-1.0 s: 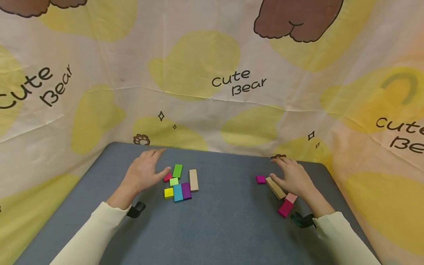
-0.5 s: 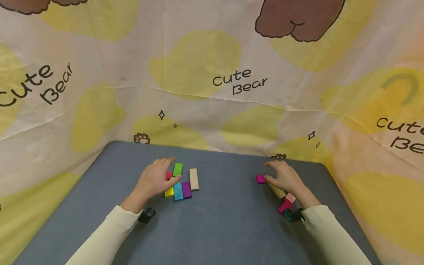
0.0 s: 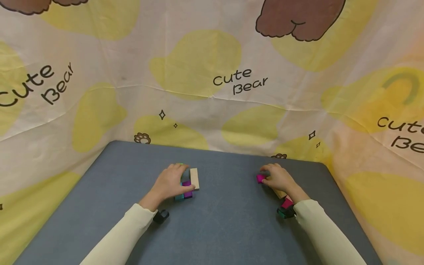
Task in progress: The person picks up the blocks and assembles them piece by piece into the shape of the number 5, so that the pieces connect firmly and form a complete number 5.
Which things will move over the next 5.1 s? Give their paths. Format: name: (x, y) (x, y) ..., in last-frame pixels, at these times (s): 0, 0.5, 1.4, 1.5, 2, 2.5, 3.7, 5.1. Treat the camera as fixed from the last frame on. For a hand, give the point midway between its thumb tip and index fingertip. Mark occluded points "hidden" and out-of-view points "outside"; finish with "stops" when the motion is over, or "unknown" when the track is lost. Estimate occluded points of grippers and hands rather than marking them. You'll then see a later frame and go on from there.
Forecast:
long natural wood block: (194, 178) (194, 177) (194, 177) (195, 177) (196, 176) (198, 175) (203, 175) (211, 170)
small magenta cube: (261, 178) (261, 177) (243, 171) (243, 171) (240, 171) (239, 171) (239, 171) (235, 168)
left hand: (189, 177) (193, 176) (195, 178) (195, 178) (196, 177) (199, 174) (200, 175) (209, 170)
right hand: (259, 177) (257, 179) (240, 172) (240, 172) (237, 171) (236, 172) (236, 172) (232, 170)

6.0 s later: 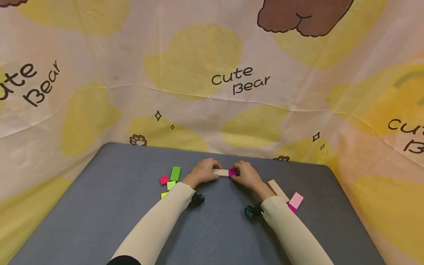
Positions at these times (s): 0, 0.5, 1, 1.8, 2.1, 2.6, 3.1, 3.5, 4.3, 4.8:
purple block: (185, 197) (185, 197) (185, 197) (185, 197) (185, 197) (185, 197) (185, 194) (185, 194) (189, 190) (195, 181)
left hand: (217, 173) (217, 174) (217, 173) (203, 173) (198, 179) (188, 191) (185, 195) (185, 195) (189, 191) (195, 182)

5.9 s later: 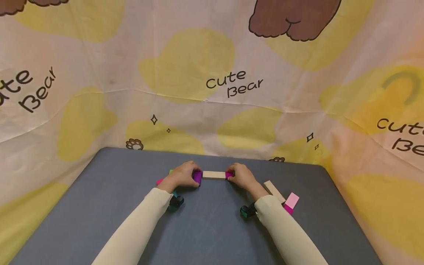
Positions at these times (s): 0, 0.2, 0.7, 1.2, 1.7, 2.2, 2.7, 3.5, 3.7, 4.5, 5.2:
light blue block: (173, 200) (173, 200) (173, 200) (173, 200) (173, 200) (173, 200) (173, 200) (171, 202) (171, 201) (182, 200) (194, 197)
left hand: (198, 179) (198, 179) (199, 179) (199, 179) (196, 178) (185, 189) (174, 199) (173, 201) (173, 201) (183, 199) (196, 196)

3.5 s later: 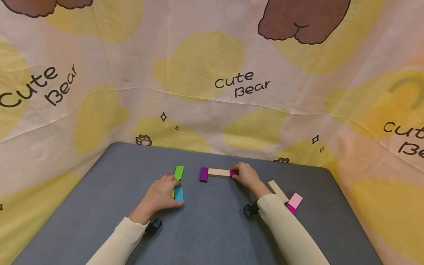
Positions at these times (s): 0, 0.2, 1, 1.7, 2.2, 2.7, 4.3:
light blue block: (178, 194) (178, 194) (189, 193) (201, 191) (201, 190) (201, 190) hidden
left hand: (179, 195) (179, 195) (189, 194) (202, 192) (201, 191) (197, 193) unknown

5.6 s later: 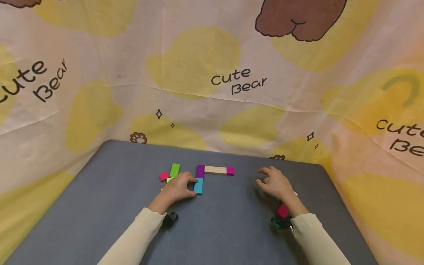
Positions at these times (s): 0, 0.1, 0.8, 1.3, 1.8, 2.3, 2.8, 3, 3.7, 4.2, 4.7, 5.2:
long natural wood block: (272, 186) (272, 186) (272, 186) (270, 186) (265, 186) (251, 186) (233, 188) (227, 189) (215, 192) stops
right hand: (255, 177) (258, 178) (267, 186) (268, 187) (265, 188) (250, 188) (231, 190) (225, 191) (213, 194) stops

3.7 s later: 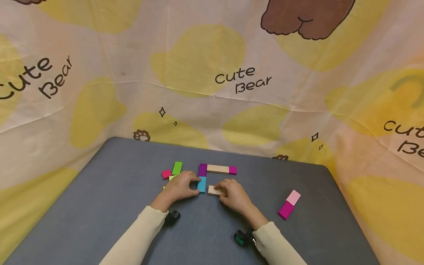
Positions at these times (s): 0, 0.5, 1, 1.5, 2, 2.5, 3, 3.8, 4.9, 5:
right hand: (216, 193) (214, 192) (214, 193) (213, 194) (212, 193) (213, 190) (223, 189) (249, 190) (283, 208) (284, 209)

